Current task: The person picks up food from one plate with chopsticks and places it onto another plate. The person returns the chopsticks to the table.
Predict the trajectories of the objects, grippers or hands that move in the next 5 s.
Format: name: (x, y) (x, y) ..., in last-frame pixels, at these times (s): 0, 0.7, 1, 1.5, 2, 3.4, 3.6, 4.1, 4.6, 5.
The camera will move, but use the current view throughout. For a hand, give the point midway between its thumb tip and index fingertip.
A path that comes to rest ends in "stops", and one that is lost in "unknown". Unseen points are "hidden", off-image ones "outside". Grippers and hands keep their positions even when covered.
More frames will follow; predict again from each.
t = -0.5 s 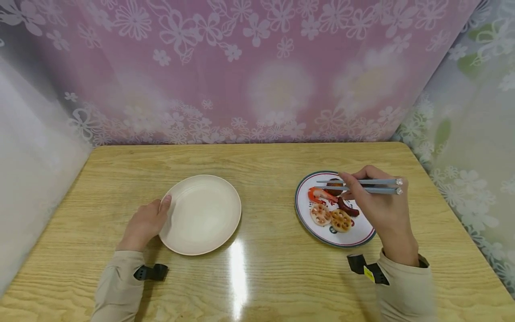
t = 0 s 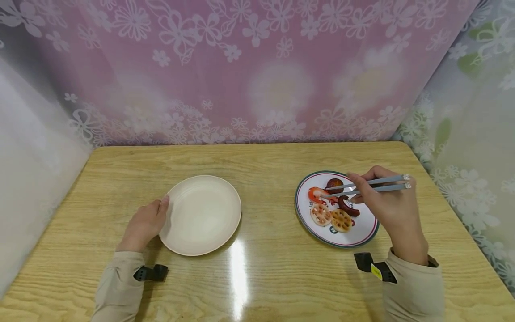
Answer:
pair of light blue chopsticks: (365, 187) (371, 185) (372, 188) (367, 185) (368, 183) (334, 183) (328, 182) (303, 181) (288, 184) (272, 186)
orange shrimp: (320, 193) (320, 190) (320, 192) (319, 186) (315, 182) (285, 182) (279, 181) (257, 182) (245, 185) (231, 188)
right hand: (356, 180) (365, 177) (364, 180) (366, 177) (366, 175) (331, 175) (324, 173) (300, 172) (285, 175) (271, 177)

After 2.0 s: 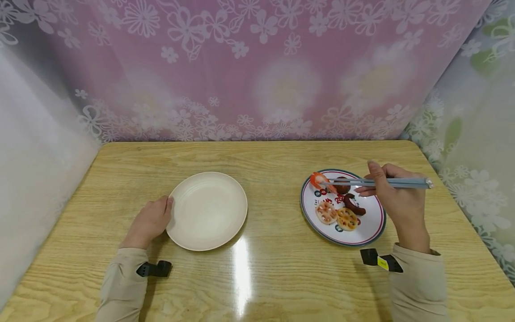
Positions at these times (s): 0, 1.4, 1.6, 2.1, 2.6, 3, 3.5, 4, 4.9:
pair of light blue chopsticks: (375, 182) (340, 182) (335, 180) (310, 179) (295, 181) (279, 184) (268, 187) (262, 188) (256, 191)
orange shrimp: (321, 181) (291, 180) (285, 179) (263, 179) (250, 183) (237, 186) (228, 189) (222, 191) (220, 190)
right hand: (373, 174) (338, 173) (331, 171) (306, 170) (291, 173) (277, 175) (267, 178) (260, 181) (254, 186)

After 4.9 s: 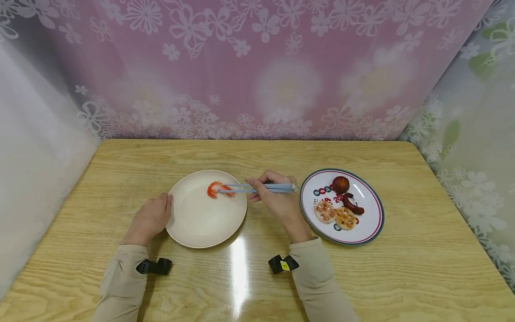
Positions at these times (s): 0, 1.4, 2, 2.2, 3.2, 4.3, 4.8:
pair of light blue chopsticks: (256, 189) (310, 177) (351, 178) (356, 178) (392, 189) (405, 195) (398, 195)
right hand: (254, 184) (310, 169) (349, 168) (353, 169) (392, 176) (415, 180) (414, 181)

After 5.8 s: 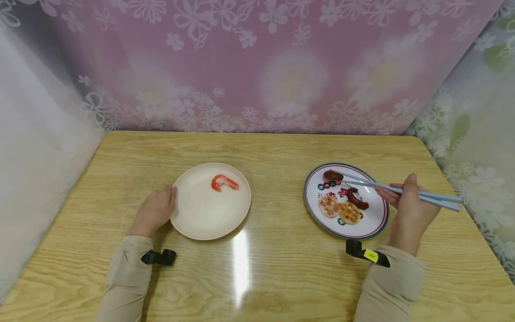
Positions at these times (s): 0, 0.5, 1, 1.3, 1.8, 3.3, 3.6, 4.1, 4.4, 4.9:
pair of light blue chopsticks: (396, 191) (394, 190) (393, 189) (391, 188) (382, 187) (333, 180) (316, 180) (295, 181) (278, 182) (248, 187)
round brown meatball: (333, 176) (332, 175) (330, 175) (327, 173) (317, 172) (276, 175) (261, 176) (243, 176) (229, 178) (205, 182)
right hand: (408, 176) (405, 175) (403, 174) (401, 174) (392, 172) (341, 166) (327, 167) (305, 169) (287, 171) (258, 177)

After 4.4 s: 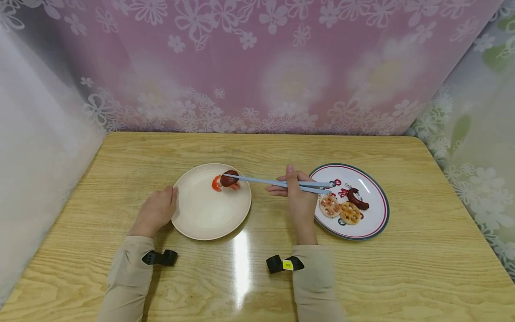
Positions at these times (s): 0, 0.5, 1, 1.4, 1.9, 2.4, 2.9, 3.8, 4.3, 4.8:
pair of light blue chopsticks: (278, 182) (249, 187) (238, 192) (238, 192) (240, 191) (251, 188) (263, 186) (346, 195) (386, 209) (414, 225)
round brown meatball: (229, 178) (206, 182) (199, 186) stops
right hand: (287, 171) (258, 177) (247, 183) (246, 184) (244, 187) (254, 183) (264, 181) (355, 187) (395, 197) (425, 214)

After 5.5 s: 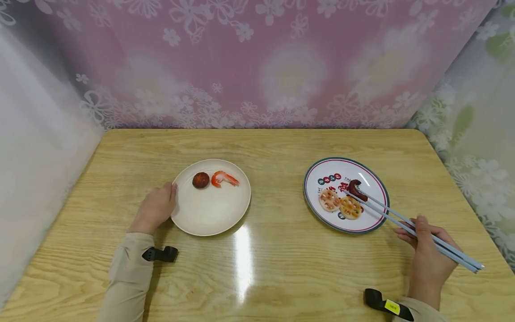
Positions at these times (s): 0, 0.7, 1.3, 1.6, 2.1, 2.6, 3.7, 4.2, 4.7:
pair of light blue chopsticks: (410, 227) (411, 227) (406, 219) (399, 215) (386, 210) (372, 205) (304, 199) (266, 205) (241, 210)
curved dark red octopus tentacle: (356, 191) (361, 189) (353, 182) (347, 179) (336, 177) (322, 174) (253, 180) (217, 193) (195, 204)
right hand: (421, 218) (424, 218) (420, 208) (413, 205) (400, 202) (386, 197) (312, 190) (270, 197) (245, 203)

